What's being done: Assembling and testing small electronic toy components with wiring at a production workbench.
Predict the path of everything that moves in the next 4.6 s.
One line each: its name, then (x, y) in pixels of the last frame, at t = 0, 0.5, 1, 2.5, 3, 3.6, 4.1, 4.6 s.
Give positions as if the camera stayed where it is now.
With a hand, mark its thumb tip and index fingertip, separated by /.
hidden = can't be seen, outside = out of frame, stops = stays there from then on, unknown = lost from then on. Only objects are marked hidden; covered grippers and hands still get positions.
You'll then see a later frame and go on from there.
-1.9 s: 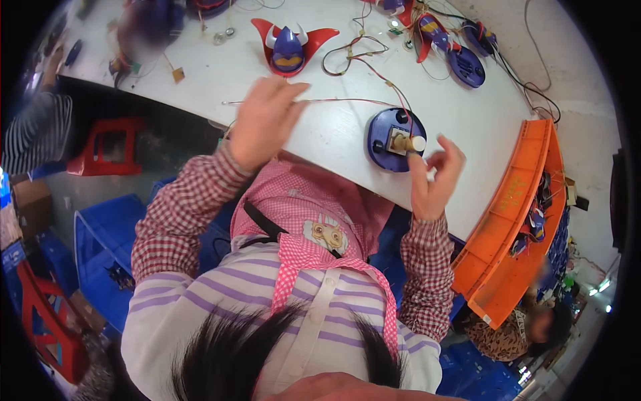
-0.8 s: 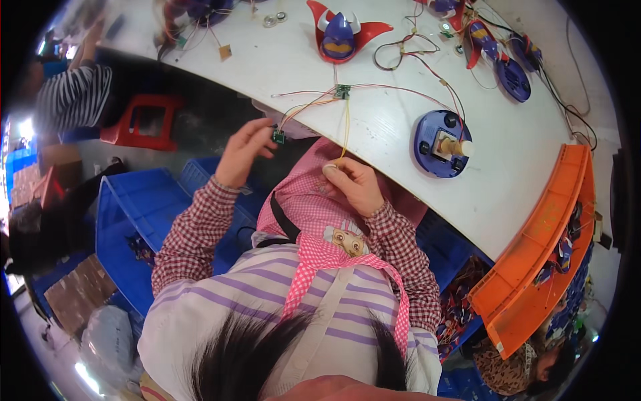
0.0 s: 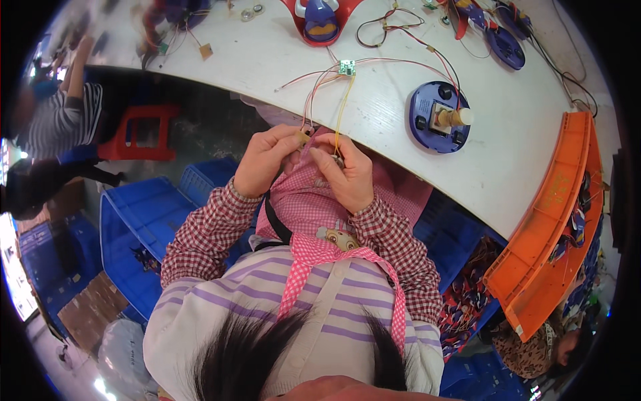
small wired circuit board: (303, 137) (323, 148) (322, 151) (332, 149) (325, 148) (325, 149) (332, 150) (335, 150)
left hand: (297, 137)/(309, 134) (316, 150)/(326, 145) (344, 69)/(341, 66) (333, 76)/(329, 69) (323, 141)/(323, 150) (321, 145)/(318, 153) (330, 145)/(326, 154) (332, 143)/(328, 153)
right hand: (318, 155)/(317, 142) (330, 155)/(332, 146) (331, 152)/(333, 144) (342, 150)/(337, 150) (352, 158)/(345, 149) (337, 169)/(334, 158) (339, 159)/(344, 151) (340, 160)/(343, 152)

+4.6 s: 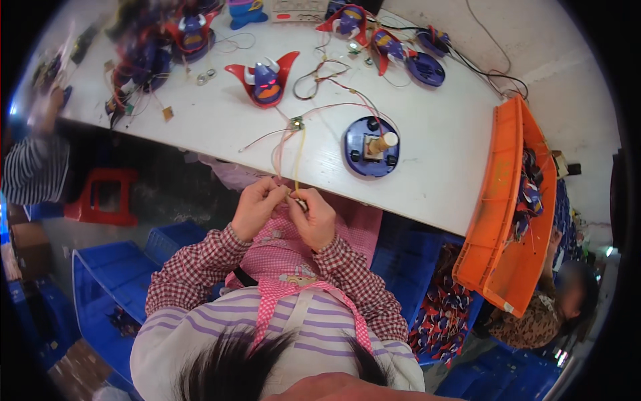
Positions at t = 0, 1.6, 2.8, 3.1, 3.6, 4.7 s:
purple horned toy head with red collar: (265, 83) (265, 83) (265, 78) (329, 104) (379, 132) (96, 80)
round purple toy base: (372, 147) (371, 147) (372, 150) (372, 150) (384, 140) hidden
wired test probe with white cap: (379, 145) (380, 143) (417, 122) stops
left hand: (283, 189)/(281, 198) (365, 176)/(367, 116) (278, 90)/(256, 77) (331, 119)/(331, 93) (358, 149)/(354, 113) (98, 82)/(101, 79)
right hand: (292, 203)/(294, 195) (374, 149)/(392, 132) (280, 133)/(284, 126) (368, 136)/(371, 129) (382, 134)/(397, 117) (377, 133)/(390, 116)

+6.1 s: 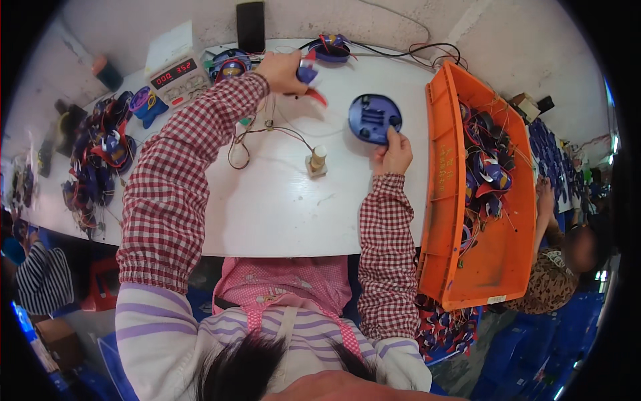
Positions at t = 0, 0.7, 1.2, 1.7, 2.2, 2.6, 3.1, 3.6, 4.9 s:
wired test probe with white cap: (317, 162) (317, 162) (317, 162) (317, 162) (315, 162) (274, 195) (269, 206) stops
purple horned toy head with red collar: (306, 73) (233, 114) (171, 162) (181, 160) (175, 173) stops
round purple toy base: (375, 118) (488, 133) (287, 214) (274, 220) (267, 208) stops
small wired circuit board: hidden hidden (192, 280) (211, 268) (207, 270) (207, 270) (207, 270) (207, 270) (217, 267)
right hand: (391, 130)/(390, 133) (487, 161)/(481, 147) (315, 227)/(317, 224) (301, 208)/(303, 205) (316, 158)/(331, 146) (276, 199)/(284, 183) (270, 212)/(270, 198) (271, 209)/(267, 198) (227, 276)/(219, 267)

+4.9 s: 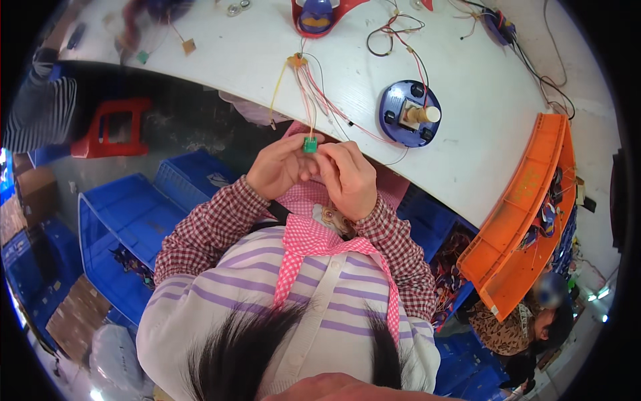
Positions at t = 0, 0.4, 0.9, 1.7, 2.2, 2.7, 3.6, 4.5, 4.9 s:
small wired circuit board: (311, 145) (321, 148) (319, 148) (332, 141) (333, 140) (328, 140) (325, 133) (338, 119) (334, 123)
left hand: (299, 137)/(314, 139) (316, 155)/(316, 141) (317, 159)/(319, 142) (299, 64)/(305, 57) (299, 64)/(307, 55) (259, 126)/(260, 112) (293, 122)/(300, 106) (299, 63)/(307, 56) (297, 65)/(307, 56)
right hand: (321, 161)/(320, 147) (329, 152)/(328, 141) (329, 152)/(329, 140) (340, 139)/(337, 132) (343, 136)/(338, 131) (337, 135)/(330, 128) (328, 130)/(325, 124) (343, 115)/(342, 114) (338, 119)/(336, 118)

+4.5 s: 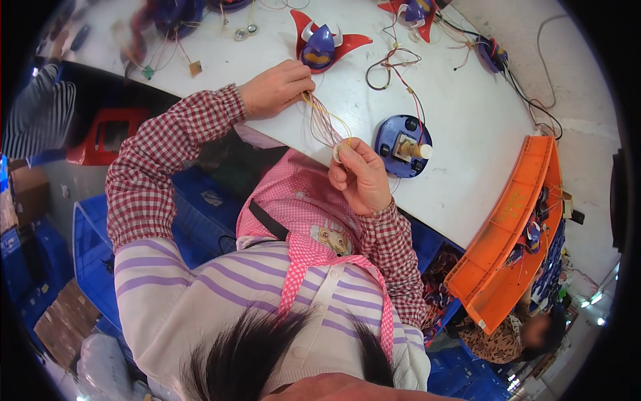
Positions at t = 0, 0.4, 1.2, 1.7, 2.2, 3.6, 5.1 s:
wired test probe with white cap: (411, 149) (411, 149) (411, 149) (411, 149) (411, 149) (411, 149) (412, 168)
small wired circuit board: (339, 153) (334, 156) (319, 167) (323, 165) (317, 172) hidden hidden
left hand: (302, 93)/(310, 87) (300, 94)/(310, 86) (304, 167)/(308, 167) (312, 166)/(315, 160) (311, 169)/(310, 159) unknown
right hand: (343, 149)/(342, 147) (338, 151)/(336, 150) (326, 167)/(322, 163) (327, 168)/(329, 158) (329, 175)/(331, 169) unknown

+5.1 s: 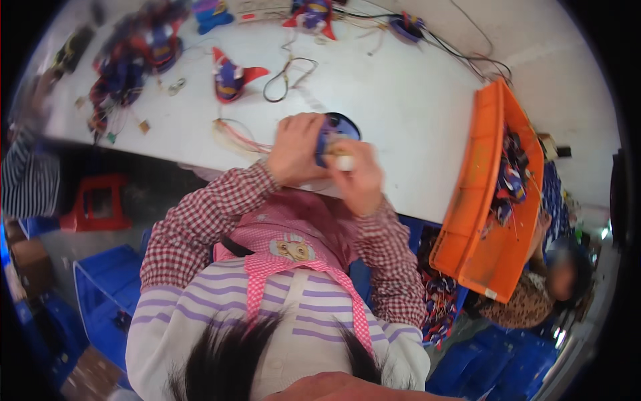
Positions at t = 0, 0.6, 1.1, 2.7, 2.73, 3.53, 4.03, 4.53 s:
wired test probe with white cap: (339, 157) (389, 122) stops
purple horned toy head with red collar: (229, 78) (223, 79) (217, 61) (135, 140) (117, 142) hidden hidden hidden
round purple toy base: (337, 138) (338, 142) (338, 142) (172, 151) (150, 150) hidden hidden hidden
small wired circuit board: hidden hidden hidden (165, 221) (151, 219) hidden hidden hidden
left hand: (330, 166)/(326, 117) (225, 95)/(220, 63) (216, 66)/(219, 61) (157, 151)/(158, 112) (130, 150)/(131, 119) (285, 278)/(296, 272) (222, 145)/(233, 129) (406, 25)/(410, 6)
right hand: (336, 158)/(343, 141) (288, 137)/(294, 120) (210, 108)/(217, 106) (288, 125)/(270, 87) (291, 119)/(241, 83) (251, 242)/(58, 88) (461, 178)/(342, 67) (420, 52)/(414, 53)

